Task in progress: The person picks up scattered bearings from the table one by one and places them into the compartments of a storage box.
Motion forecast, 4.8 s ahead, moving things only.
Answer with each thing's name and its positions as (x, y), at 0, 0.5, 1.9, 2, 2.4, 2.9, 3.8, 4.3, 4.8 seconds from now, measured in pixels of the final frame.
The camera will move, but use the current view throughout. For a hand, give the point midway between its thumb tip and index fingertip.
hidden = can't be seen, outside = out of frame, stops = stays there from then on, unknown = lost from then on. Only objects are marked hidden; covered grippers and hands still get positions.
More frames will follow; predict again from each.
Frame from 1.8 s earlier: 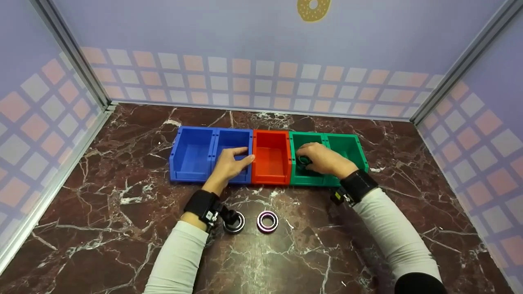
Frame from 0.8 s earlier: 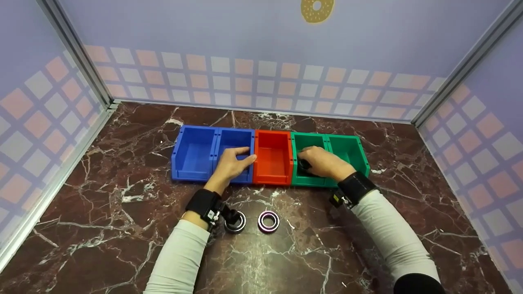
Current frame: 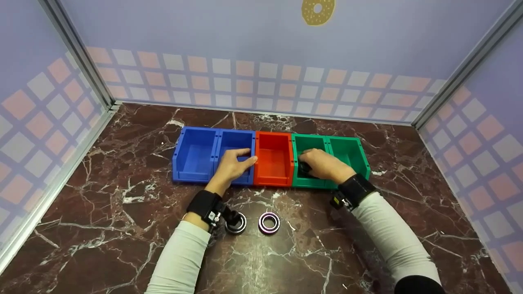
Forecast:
right hand: (304, 166) (304, 165) (287, 203) (283, 208) (273, 222) (265, 227) stops

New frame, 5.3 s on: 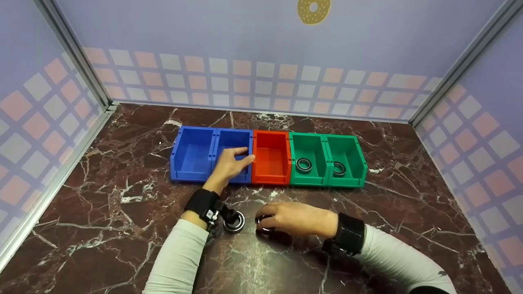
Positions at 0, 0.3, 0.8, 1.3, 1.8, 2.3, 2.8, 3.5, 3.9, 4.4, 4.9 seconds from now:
black and silver ball bearing: (266, 222) (267, 220) (270, 214) (271, 206) (272, 198) (273, 190) (273, 180) (274, 168) (272, 164) (272, 157) (273, 153)
right hand: (262, 224) (265, 222) (268, 213) (265, 208) (266, 199) (265, 193) (266, 182) (266, 172) (265, 167) (265, 159) (268, 153)

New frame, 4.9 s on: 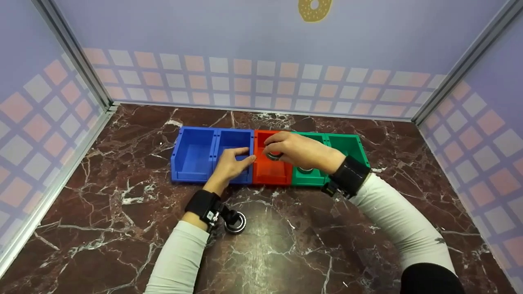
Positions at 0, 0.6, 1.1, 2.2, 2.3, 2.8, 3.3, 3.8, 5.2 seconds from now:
black and silver ball bearing: (275, 153) (274, 150) (273, 151) (272, 152) (271, 152) (269, 155) (270, 158) (270, 160) (268, 163)
right hand: (270, 153) (268, 151) (267, 152) (266, 152) (264, 153) (262, 156) (263, 158) stops

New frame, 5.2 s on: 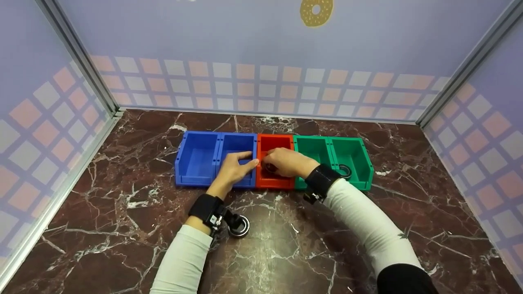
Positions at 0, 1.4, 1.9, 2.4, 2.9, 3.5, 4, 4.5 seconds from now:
left hand: (253, 153) (252, 153) (253, 153) (252, 153) (253, 153) (250, 152) (244, 173) (248, 210)
right hand: (265, 166) (280, 157) (314, 153) (328, 156) stops

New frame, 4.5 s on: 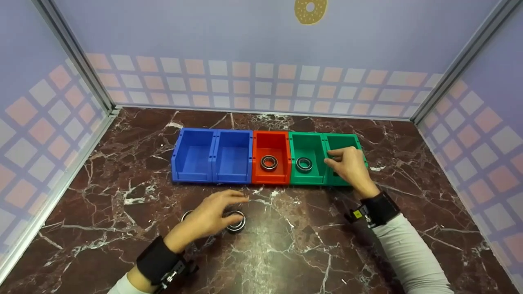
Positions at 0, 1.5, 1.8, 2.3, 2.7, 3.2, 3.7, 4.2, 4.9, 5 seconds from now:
black and silver ball bearing: (235, 220) (237, 222) (237, 222) (237, 222) (237, 222) (237, 223) (237, 217) (236, 209) (236, 203) (236, 202)
left hand: (244, 205) (241, 225) (239, 224) (239, 225) (238, 225) (239, 228) (238, 222) (237, 213) (238, 207) (238, 206)

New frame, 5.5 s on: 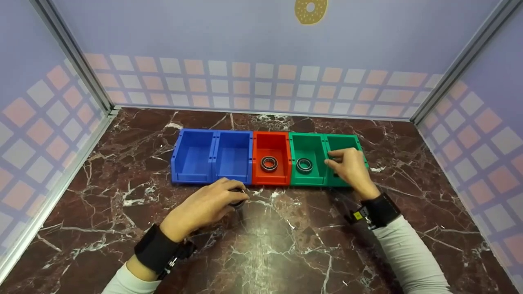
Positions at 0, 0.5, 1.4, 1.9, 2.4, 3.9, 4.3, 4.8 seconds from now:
black and silver ball bearing: (236, 197) (237, 193) (235, 179) (234, 172) (233, 164) (230, 154) stops
left hand: (238, 202) (238, 196) (238, 183) (238, 174) (238, 167) (235, 154) stops

